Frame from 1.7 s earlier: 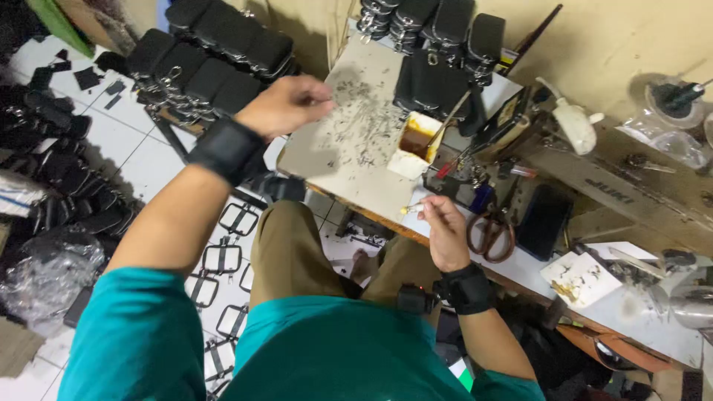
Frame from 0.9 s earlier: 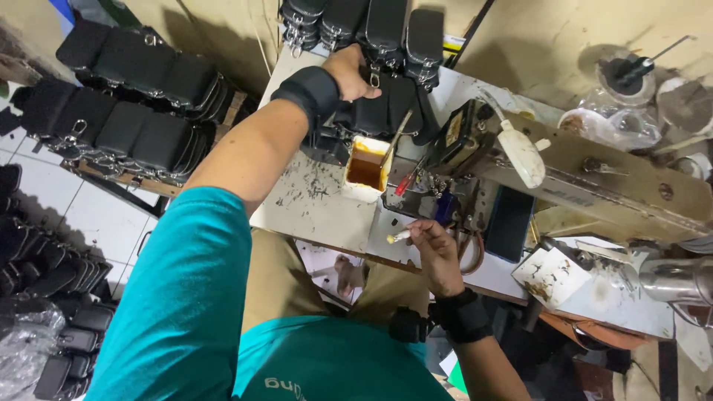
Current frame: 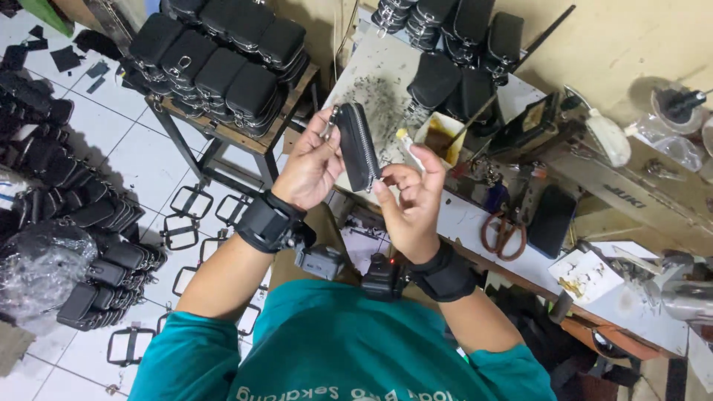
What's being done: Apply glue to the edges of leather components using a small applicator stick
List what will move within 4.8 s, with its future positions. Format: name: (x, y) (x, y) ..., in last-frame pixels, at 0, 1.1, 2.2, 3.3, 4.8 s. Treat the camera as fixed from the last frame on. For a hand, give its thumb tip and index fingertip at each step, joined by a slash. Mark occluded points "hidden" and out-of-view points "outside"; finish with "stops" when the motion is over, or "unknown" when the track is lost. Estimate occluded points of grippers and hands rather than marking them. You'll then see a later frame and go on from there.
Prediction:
small white glue applicator stick: (409, 143) (420, 165) (436, 164) (469, 170) hidden
black zippered key pouch with white lining: (355, 146) (375, 158) (391, 155) (405, 176) (406, 160)
left hand: (337, 130)/(343, 110) (377, 147)/(366, 124) (392, 147)/(378, 125) (383, 202)/(397, 142) (403, 201)/(405, 186)
right hand: (379, 185)/(415, 151) (394, 201)/(426, 171) (395, 201)/(438, 167) (449, 187)/(478, 170) (412, 192)/(446, 170)

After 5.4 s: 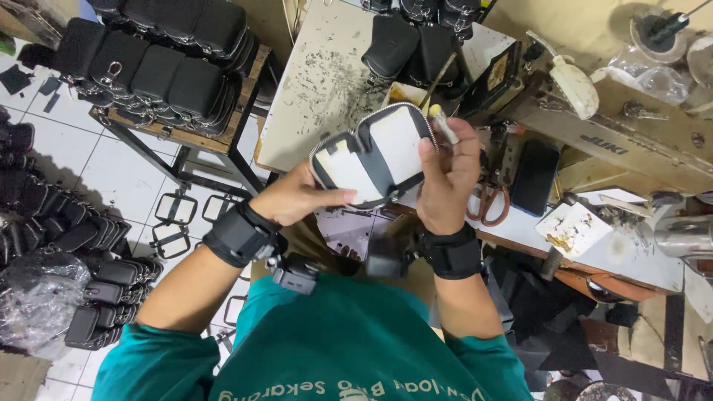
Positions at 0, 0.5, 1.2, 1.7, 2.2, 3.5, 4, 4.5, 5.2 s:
small white glue applicator stick: (443, 124) (409, 131) (420, 133) (411, 140) (449, 124) (479, 123) (482, 126) (487, 120) (480, 115)
black zippered key pouch with white lining: (373, 157) (364, 197) (369, 194) (362, 201) (383, 175) (402, 145) (407, 132) (408, 121) (403, 132)
left hand: (362, 203)/(366, 168) (350, 152)/(356, 138) (341, 145)/(345, 148) (334, 143)/(338, 153) (323, 133)/(327, 138) (341, 143)/(348, 150) (383, 187)/(378, 201) (374, 182)/(380, 179) (385, 196)/(383, 191)
right hand: (427, 141)/(453, 122) (390, 151)/(415, 130) (412, 145)/(425, 133) (405, 150)/(413, 139) (431, 143)/(453, 129) (470, 139)/(482, 129) (471, 145)/(489, 134) (476, 140)/(488, 131) (470, 134)/(482, 124)

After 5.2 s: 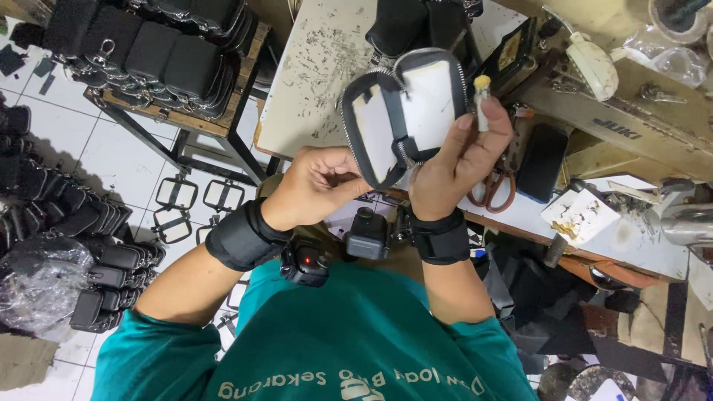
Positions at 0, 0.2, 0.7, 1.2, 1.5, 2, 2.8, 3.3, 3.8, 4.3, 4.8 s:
small white glue applicator stick: (482, 99) (478, 105) (467, 101) (445, 119) (456, 117) (455, 116) (437, 105) (399, 111) (443, 104) (417, 101) (415, 97)
black zippered key pouch with white lining: (401, 117) (391, 117) (378, 106) (378, 113) (379, 114) (380, 117) (369, 133) (337, 145) (314, 123) stops
left hand: (382, 185)/(380, 179) (386, 198)/(346, 196) (376, 160)/(316, 85) (381, 165)/(366, 117) (373, 163)/(372, 114) (365, 171)/(372, 120) (345, 137)/(357, 113) (330, 122)/(351, 127) (305, 127)/(298, 124) (307, 138)/(312, 123) (303, 136)/(305, 120)
right hand: (471, 120)/(484, 109) (460, 129)/(478, 118) (417, 128)/(472, 109) (414, 140)/(443, 133) (432, 141)/(456, 133) (443, 137)/(457, 127) (383, 150)/(442, 106) (349, 161)/(398, 108) (450, 110)/(450, 100) (426, 96)/(419, 86) (419, 91)/(418, 91)

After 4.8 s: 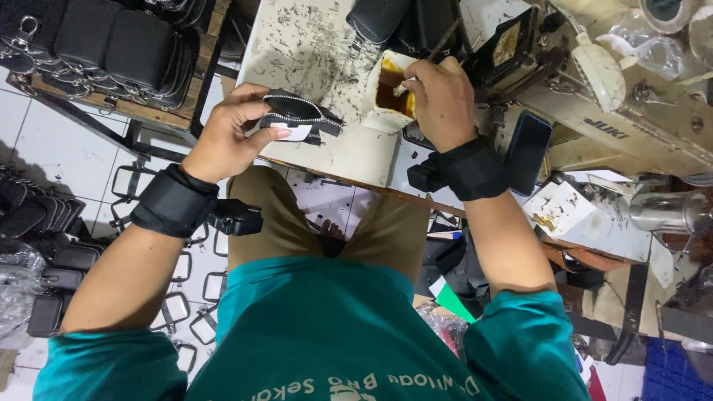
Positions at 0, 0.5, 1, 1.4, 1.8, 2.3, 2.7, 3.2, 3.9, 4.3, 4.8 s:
small white glue applicator stick: (405, 87) (419, 85) (353, 148) (333, 138) (327, 144) (321, 151) hidden hidden (350, 131) (406, 91) (410, 86)
black zippered key pouch with white lining: (297, 118) (296, 120) (291, 127) (287, 133) (287, 131) (286, 130) (288, 131) (288, 130) (285, 125) (261, 112) (275, 121)
left hand: (286, 131)/(288, 113) (287, 132)/(289, 118) (281, 133)/(269, 139) (280, 139)/(280, 136) (277, 134)/(282, 126) (278, 133)/(282, 120) (278, 134)/(286, 117) (279, 133)/(286, 118) (275, 130)/(281, 114) (230, 96)/(247, 91) (241, 89)/(278, 79)
right hand: (410, 80)/(408, 80) (433, 72)/(426, 73) (359, 145)/(362, 141) (336, 139)/(333, 136) (341, 146)/(333, 136) (333, 151)/(327, 155) (343, 144)/(334, 132) (340, 138)/(337, 137) (363, 131)/(358, 130) (414, 86)/(413, 86) (419, 76)/(418, 74)

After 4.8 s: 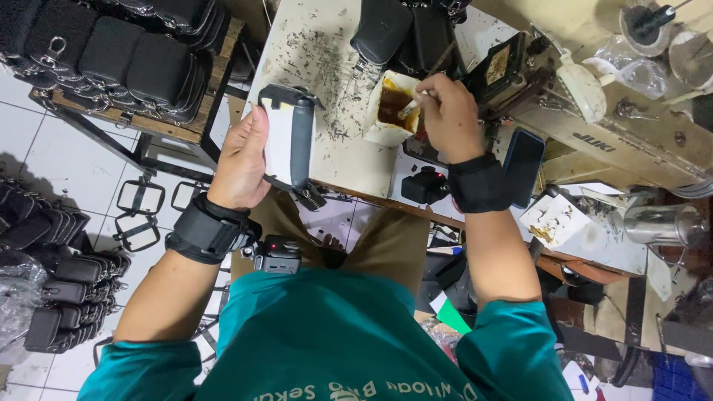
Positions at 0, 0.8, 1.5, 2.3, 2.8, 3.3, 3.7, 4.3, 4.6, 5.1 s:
small white glue applicator stick: (412, 106) (322, 174) (332, 179) (326, 192) (341, 185) (406, 107) (420, 111) (399, 99) (395, 103) (387, 141)
black zippered key pouch with white lining: (287, 138) (315, 142) (317, 151) (323, 156) (321, 164) (335, 178) (314, 156) (295, 136) (296, 138) (297, 145)
left hand: (258, 109)/(291, 100) (290, 114)/(321, 132) (301, 117)/(332, 140) (313, 120)/(334, 154) (312, 128)/(335, 162) (320, 155)/(336, 155) (306, 179)/(299, 144) (294, 158)/(282, 120) (295, 159)/(281, 129) (294, 162)/(283, 127)
right hand: (421, 97)/(420, 95) (336, 174)/(325, 176) (357, 184)/(339, 182) (349, 197)/(334, 198) (371, 186)/(356, 189) (432, 118)/(420, 116) (449, 115)/(434, 110) (412, 97)/(403, 93) (398, 95)/(400, 93) (398, 130)/(397, 130)

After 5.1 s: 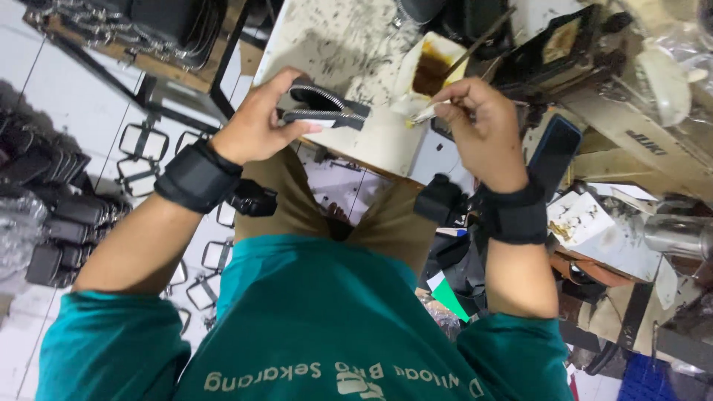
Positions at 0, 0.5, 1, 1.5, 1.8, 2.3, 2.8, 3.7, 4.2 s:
small white glue applicator stick: (424, 115) hidden hidden hidden hidden hidden hidden (436, 69) (436, 94)
black zippered key pouch with white lining: (323, 108) (321, 113) (323, 114) (322, 115) (323, 115) (322, 113) (322, 113) (312, 101) (312, 95)
left hand: (318, 126)/(310, 85) (315, 128)/(310, 94) (318, 131)/(312, 96) (320, 130)/(314, 98) (319, 130)/(312, 98) (318, 129)/(312, 95) (317, 128)/(311, 94) (304, 120)/(287, 83) (312, 116)/(289, 65)
right hand: (439, 103)/(438, 103) (375, 123)/(361, 97) (369, 125)/(354, 107) (378, 128)/(358, 98) (379, 124)/(360, 106) (367, 121)/(364, 117) (371, 124)/(360, 103) (443, 61)/(443, 63) (464, 78)/(463, 71)

